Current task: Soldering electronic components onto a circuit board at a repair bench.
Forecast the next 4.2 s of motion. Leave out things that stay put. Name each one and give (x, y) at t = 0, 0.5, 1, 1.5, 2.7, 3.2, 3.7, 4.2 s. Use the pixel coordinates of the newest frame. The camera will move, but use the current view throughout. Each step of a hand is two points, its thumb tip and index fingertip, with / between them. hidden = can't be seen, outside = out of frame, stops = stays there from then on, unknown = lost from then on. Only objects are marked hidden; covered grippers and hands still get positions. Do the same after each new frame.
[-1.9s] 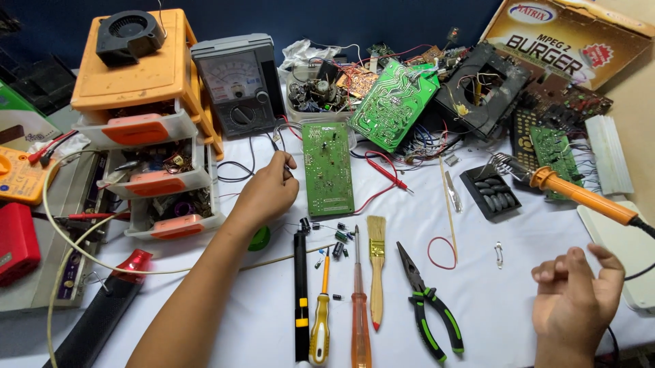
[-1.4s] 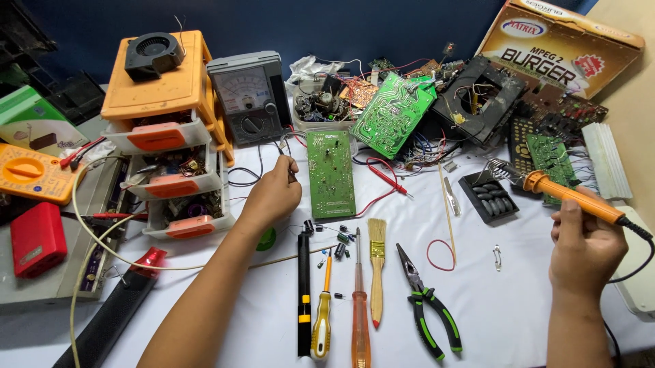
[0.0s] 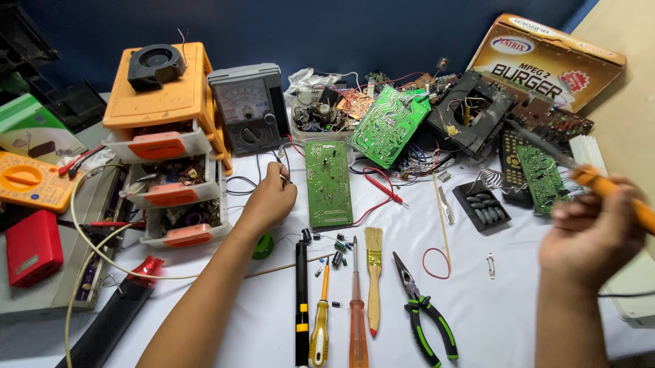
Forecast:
orange soldering iron: (596, 181) (461, 179) (443, 199) (446, 202) (446, 202) (445, 177) (421, 189) (418, 195)
thin solder wire: hidden hidden (291, 179) hidden (293, 182) (292, 175) (296, 170) (306, 174)
left hand: (286, 187)/(287, 181) (287, 191)/(290, 180) (287, 184)/(291, 171) (316, 235)/(320, 229) (286, 183)/(287, 181) (290, 177)/(290, 175) (291, 179)/(293, 177) (297, 181)/(300, 180)
right hand: (620, 187)/(613, 184) (476, 174)/(460, 171) (446, 198)/(437, 185) (450, 199)/(441, 189) (450, 200)/(440, 191) (430, 180)/(437, 166) (421, 189)/(417, 182) (418, 193)/(414, 187)

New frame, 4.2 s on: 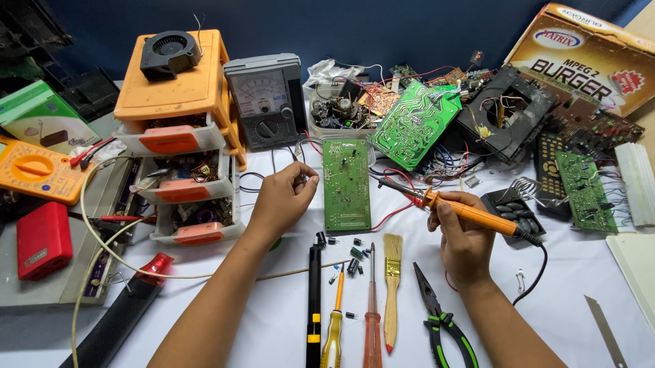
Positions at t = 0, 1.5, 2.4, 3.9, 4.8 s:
orange soldering iron: (446, 205) (427, 205) (429, 205) (459, 197) (463, 197)
thin solder wire: (322, 174) (340, 175) (344, 176) hidden hidden
left hand: (312, 182)/(315, 180) (326, 181)/(326, 179) (328, 176)/(332, 172) (347, 178)/(349, 172) (346, 179)/(351, 174)
right hand: (445, 202)/(440, 195) (424, 203)/(425, 200) (427, 204)/(427, 200) (458, 193)/(456, 188) (461, 193)/(462, 187)

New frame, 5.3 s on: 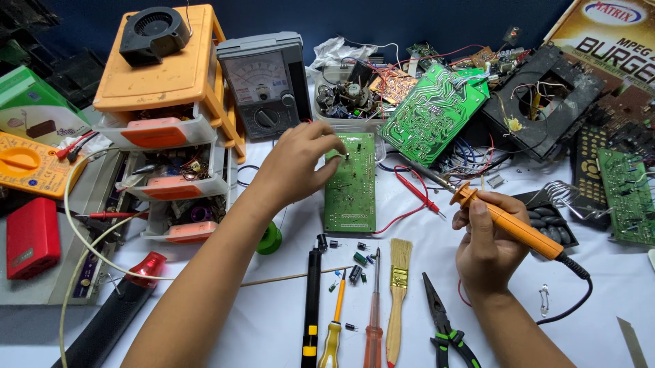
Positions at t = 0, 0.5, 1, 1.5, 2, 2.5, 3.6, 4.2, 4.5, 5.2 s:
orange soldering iron: (482, 206) (451, 214) (430, 217) (422, 217) stops
left hand: (337, 160)/(342, 154) (322, 171)/(323, 172) (327, 181)/(322, 178) (324, 176)/(323, 177) stops
right hand: (482, 203)/(481, 195) (451, 210)/(449, 204) (421, 217)/(425, 208) (419, 215)/(420, 208) stops

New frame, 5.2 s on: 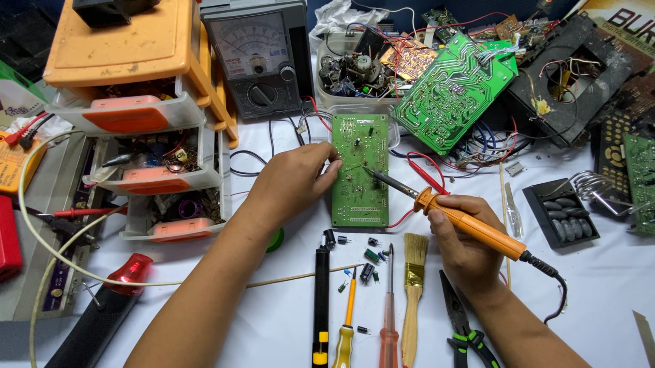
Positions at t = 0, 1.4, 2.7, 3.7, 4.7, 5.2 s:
left hand: (335, 163)/(333, 163) (335, 164)/(335, 162) (336, 160)/(334, 157) (325, 155)/(326, 155) (327, 159)/(327, 159) (330, 161)/(328, 159)

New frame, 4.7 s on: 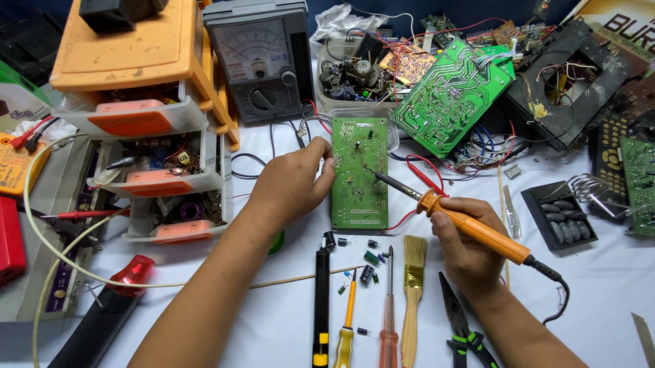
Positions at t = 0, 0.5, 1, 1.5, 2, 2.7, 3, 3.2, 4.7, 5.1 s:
orange soldering iron: (448, 214) (439, 211) (435, 212) (435, 212) (435, 212) (439, 212) (454, 213) (466, 211) (592, 190) (598, 187)
left hand: (327, 162)/(327, 161) (330, 163)/(328, 162) (331, 167)/(330, 163) (332, 166)/(330, 163) (328, 162)/(326, 161) (328, 163)/(328, 161) (328, 161)/(326, 160) (320, 157)/(318, 156) (365, 165)/(366, 166) (351, 169)/(369, 164)
right hand: (444, 214)/(445, 205) (436, 210)/(438, 201) (434, 209)/(438, 200) (433, 209)/(437, 199) (433, 210)/(437, 199) (438, 212)/(441, 202) (450, 213)/(452, 202) (462, 211)/(463, 202) (593, 188)/(599, 182) (600, 187)/(605, 180)

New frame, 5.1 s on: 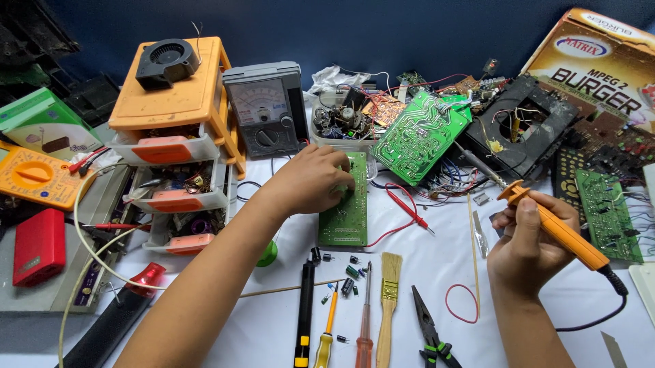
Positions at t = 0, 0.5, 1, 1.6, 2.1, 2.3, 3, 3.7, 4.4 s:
orange soldering iron: (530, 204) (529, 203) (528, 205) (529, 204) (526, 205) (524, 204) (463, 221) (425, 225) (423, 229)
thin solder wire: hidden hidden hidden hidden hidden hidden hidden (314, 183) (335, 190)
left hand: (336, 194)/(351, 189) (340, 192)/(345, 190) (340, 193)/(345, 189) (345, 189)/(345, 188) (346, 189)/(344, 187) (346, 189)/(342, 187) (303, 193)/(298, 200) (303, 188)/(303, 194) (321, 191)/(322, 193)
right hand: (530, 203)/(536, 199) (528, 202)/(534, 199) (526, 203)/(533, 199) (528, 203)/(533, 199) (524, 203)/(530, 199) (524, 203)/(530, 199) (460, 221)/(465, 213) (421, 225)/(423, 218) (417, 230)/(419, 221)

